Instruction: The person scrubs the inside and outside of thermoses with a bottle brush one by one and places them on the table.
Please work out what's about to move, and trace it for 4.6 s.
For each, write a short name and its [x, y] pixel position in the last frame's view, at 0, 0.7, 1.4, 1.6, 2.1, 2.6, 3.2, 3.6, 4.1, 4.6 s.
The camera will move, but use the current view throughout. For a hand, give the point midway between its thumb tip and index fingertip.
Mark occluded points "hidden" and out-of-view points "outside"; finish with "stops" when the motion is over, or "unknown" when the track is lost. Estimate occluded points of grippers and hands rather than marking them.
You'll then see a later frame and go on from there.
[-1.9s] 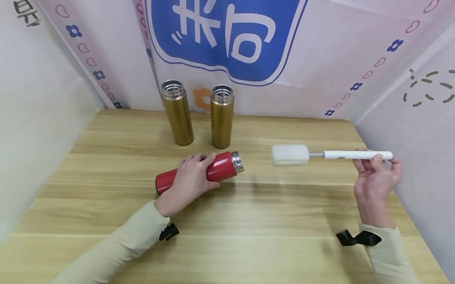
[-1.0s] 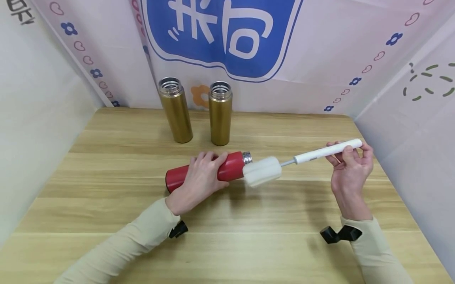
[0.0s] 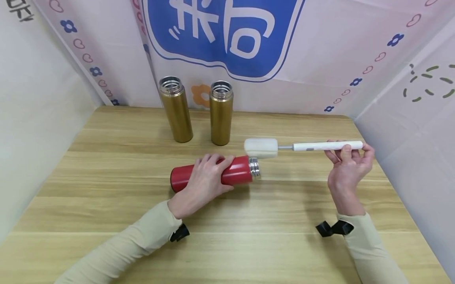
red thermos: [215, 174] [215, 171] [214, 168] [213, 168] [223, 172] [235, 172] [232, 166] [228, 167] stops
white sponge bottle brush: [303, 147] [306, 150] [308, 161] [310, 162] [299, 155] [292, 149] [278, 172] [276, 191] [277, 189] [272, 190]
left hand: [228, 173] [228, 169] [225, 165] [224, 164] [227, 157] [231, 156] [223, 149] [219, 149] [213, 146] [219, 153]
right hand: [345, 141] [347, 143] [348, 147] [351, 148] [331, 154] [320, 154] [308, 163] [304, 170] [304, 173] [298, 173]

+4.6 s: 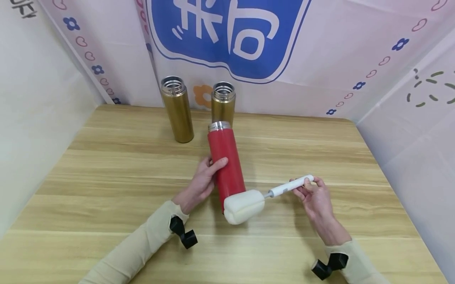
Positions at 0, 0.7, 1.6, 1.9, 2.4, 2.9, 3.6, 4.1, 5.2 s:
red thermos: [227, 167] [232, 170] [238, 178] [237, 178] [232, 169] [225, 166] [221, 167] [227, 164] [241, 174]
white sponge bottle brush: [273, 192] [274, 183] [290, 141] [288, 143] [278, 160] [273, 185] [273, 187] [273, 186] [286, 152]
left hand: [220, 155] [223, 159] [229, 163] [230, 164] [222, 157] [216, 154] [213, 156] [218, 155] [230, 165]
right hand: [299, 176] [303, 172] [318, 149] [319, 151] [309, 160] [300, 172] [300, 172] [303, 173] [312, 154]

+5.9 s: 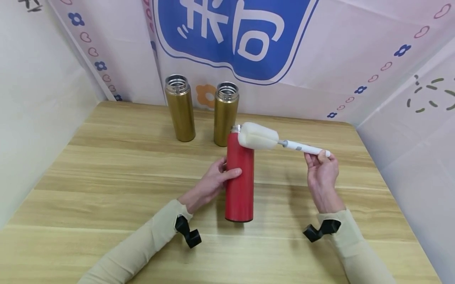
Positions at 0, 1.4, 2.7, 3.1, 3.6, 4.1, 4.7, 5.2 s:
red thermos: [240, 174] [235, 168] [235, 165] [238, 164] [242, 170] [241, 172] [242, 171] [238, 165]
white sponge bottle brush: [287, 144] [282, 186] [281, 187] [279, 180] [290, 154] [290, 144] [287, 147] [284, 178]
left hand: [236, 164] [226, 155] [229, 161] [228, 158] [232, 162] [235, 163] [232, 161] [228, 157]
right hand: [317, 151] [309, 175] [308, 176] [308, 168] [314, 154] [317, 149] [315, 154] [308, 172]

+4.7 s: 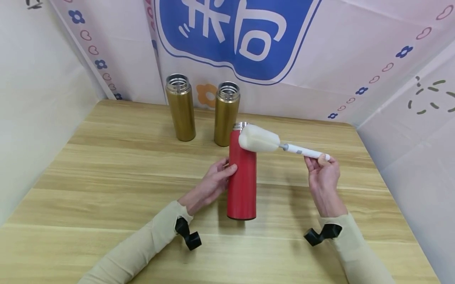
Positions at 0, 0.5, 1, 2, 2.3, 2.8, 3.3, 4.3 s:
red thermos: [242, 171] [239, 165] [239, 163] [259, 129] [268, 124] [270, 120] stops
white sponge bottle brush: [288, 148] [284, 179] [285, 187] [296, 195] [296, 198] [296, 200] [299, 198] [315, 204]
left hand: [233, 162] [229, 157] [228, 154] [252, 127] [260, 120] [263, 117] stops
right hand: [316, 154] [309, 173] [311, 177] [320, 185] [321, 189] [321, 192] [323, 186] [304, 162]

